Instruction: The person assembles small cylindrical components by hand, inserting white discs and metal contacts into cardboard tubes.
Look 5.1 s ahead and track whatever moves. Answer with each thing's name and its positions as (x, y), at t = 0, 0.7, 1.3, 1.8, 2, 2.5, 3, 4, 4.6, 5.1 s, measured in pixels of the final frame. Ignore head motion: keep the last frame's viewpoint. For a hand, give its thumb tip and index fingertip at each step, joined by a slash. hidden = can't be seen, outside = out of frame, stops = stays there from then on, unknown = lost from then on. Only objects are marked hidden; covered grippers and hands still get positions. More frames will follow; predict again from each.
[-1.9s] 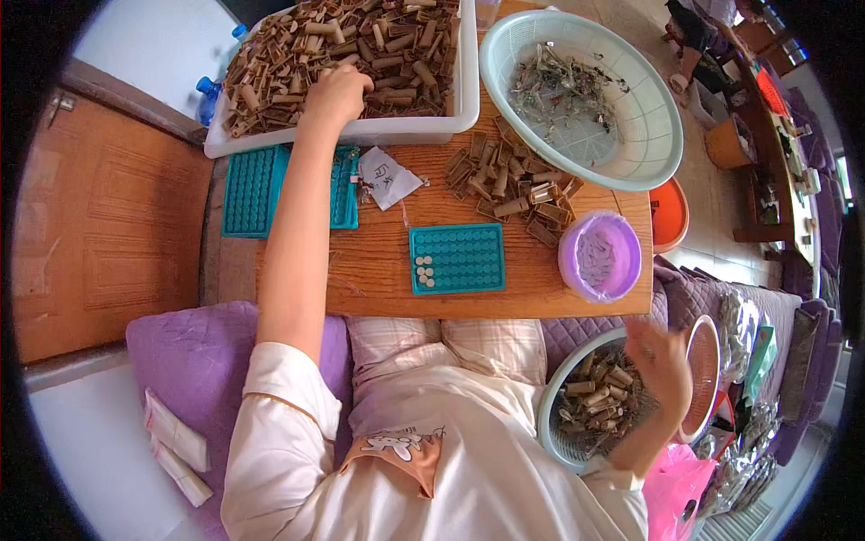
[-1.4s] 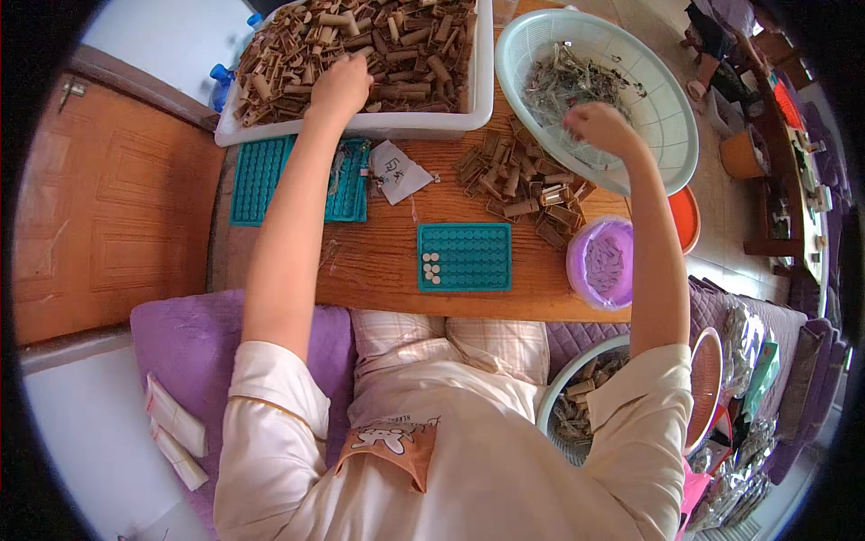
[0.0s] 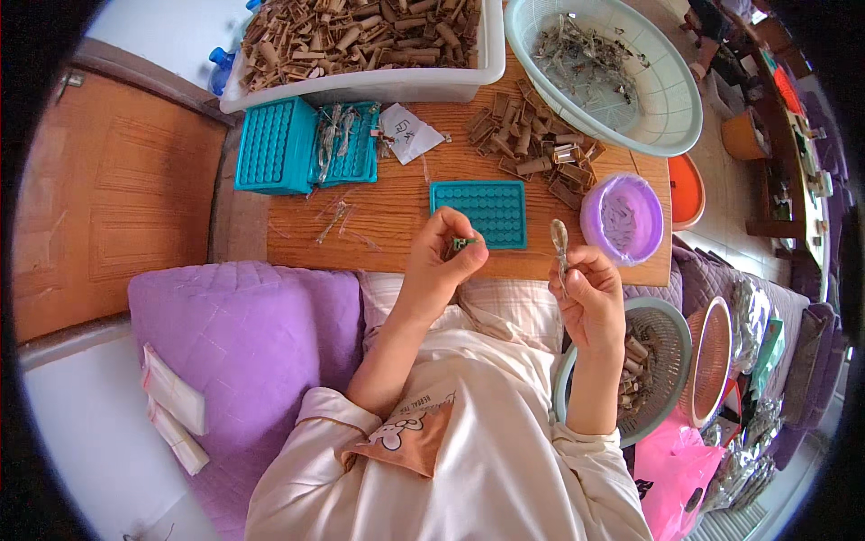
brown half-cylinder shell: (462, 246) (453, 280) (439, 278) (448, 279) (447, 277) (451, 262) (434, 255) (405, 259) (417, 269) (426, 276)
LED wire bundle with small circuit board: (560, 246) (485, 292) (489, 294) (475, 298) (471, 298) (464, 279) (458, 293) (410, 251) (418, 263) (419, 266)
left hand: (483, 246)/(471, 238) (496, 295)/(483, 266) (442, 262)/(466, 243) (474, 305)/(467, 249) (474, 304)/(465, 248) (456, 263)/(455, 233) (416, 251)/(420, 226) (413, 264)/(419, 243) (417, 267)/(428, 256) (427, 271)/(440, 260)
right hand: (569, 274)/(571, 261) (504, 299)/(503, 268) (503, 295)/(515, 278) (486, 298)/(490, 288) (481, 296)/(483, 284) (478, 284)/(478, 260) (464, 272)/(463, 243) (424, 259)/(416, 248) (460, 223)/(459, 210) (441, 277)/(434, 266)

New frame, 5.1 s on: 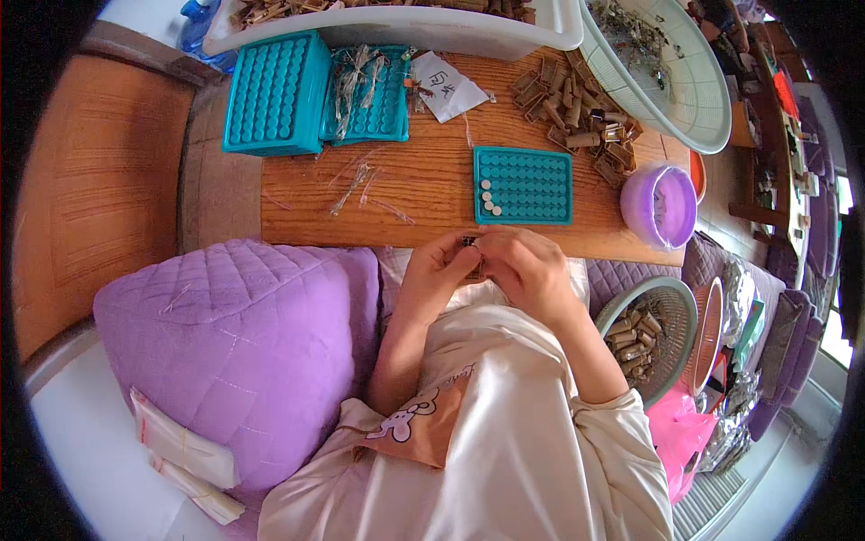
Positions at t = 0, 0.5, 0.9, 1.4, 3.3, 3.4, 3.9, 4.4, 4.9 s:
brown half-cylinder shell: (472, 254) (466, 255) (489, 264) (516, 309) (461, 239) (475, 243) (493, 278) (467, 257) (480, 252)
LED wire bundle with small circuit board: (466, 244) (467, 248) (491, 260) hidden (458, 205) (461, 208) (469, 233) (505, 259) (521, 292)
brown half-cylinder shell: hidden hidden hidden hidden (475, 243) (488, 247) (504, 279) (473, 251) (485, 248)
small silver button cell: (496, 211) (513, 209) (499, 260) hidden hidden hidden hidden hidden hidden
left hand: (476, 250)/(486, 236) (472, 251)/(483, 243) (495, 271)/(502, 253) (521, 324)/(530, 299) (469, 261)/(462, 219) (482, 262)/(476, 222) (508, 298)/(501, 255) (454, 261)/(482, 233) (463, 245)/(486, 225)
right hand: (496, 258)/(494, 247) (516, 214)/(517, 201) (511, 265)/(510, 254) (540, 308)/(528, 258) (480, 268)/(489, 242) (483, 273)/(493, 249) (471, 298)/(479, 283) (556, 272)/(551, 245) (662, 197)/(657, 186)

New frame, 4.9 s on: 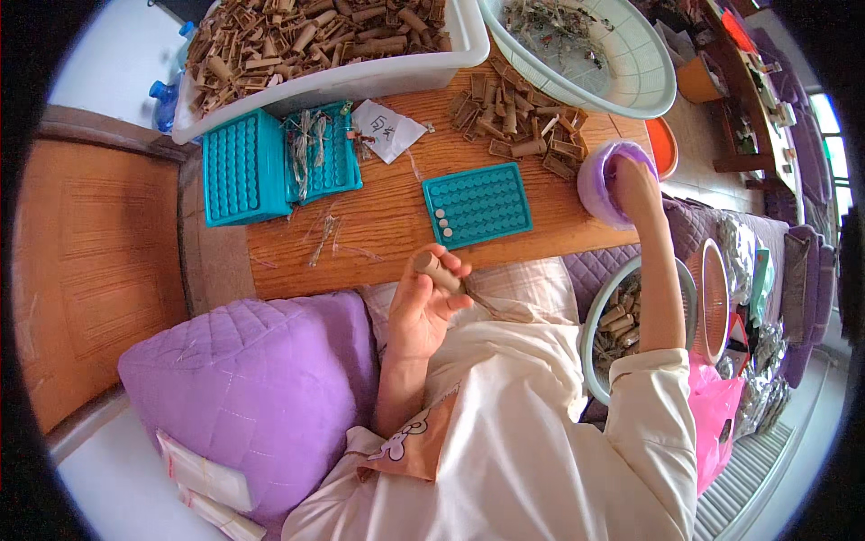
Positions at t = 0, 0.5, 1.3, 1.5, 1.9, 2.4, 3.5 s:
brown half-cylinder shell: (437, 275) (438, 268) (459, 277) (466, 278) (472, 282) (476, 287) (572, 308)
LED wire bundle with small circuit board: (484, 303) (472, 287) (479, 331) (482, 335) (508, 311) (508, 318) (542, 258)
brown half-cylinder shell: (441, 269) (445, 266) (466, 275) (473, 276) (479, 279) (484, 284) (579, 308)
small clear plastic tab: hidden (629, 171) (466, 255) (473, 255) (479, 261) (484, 268) hidden
left hand: (418, 271)/(438, 248) (417, 261)/(443, 247) (436, 268)/(471, 253) (443, 267)/(481, 253) (455, 268)/(483, 265) (459, 271)/(488, 265) (532, 345)/(549, 341)
right hand: (622, 174)/(615, 165) (635, 182)/(630, 166) (474, 250)/(475, 247) (483, 248)/(483, 249) (484, 263)/(484, 261) (493, 271)/(492, 263) (612, 289)/(573, 282)

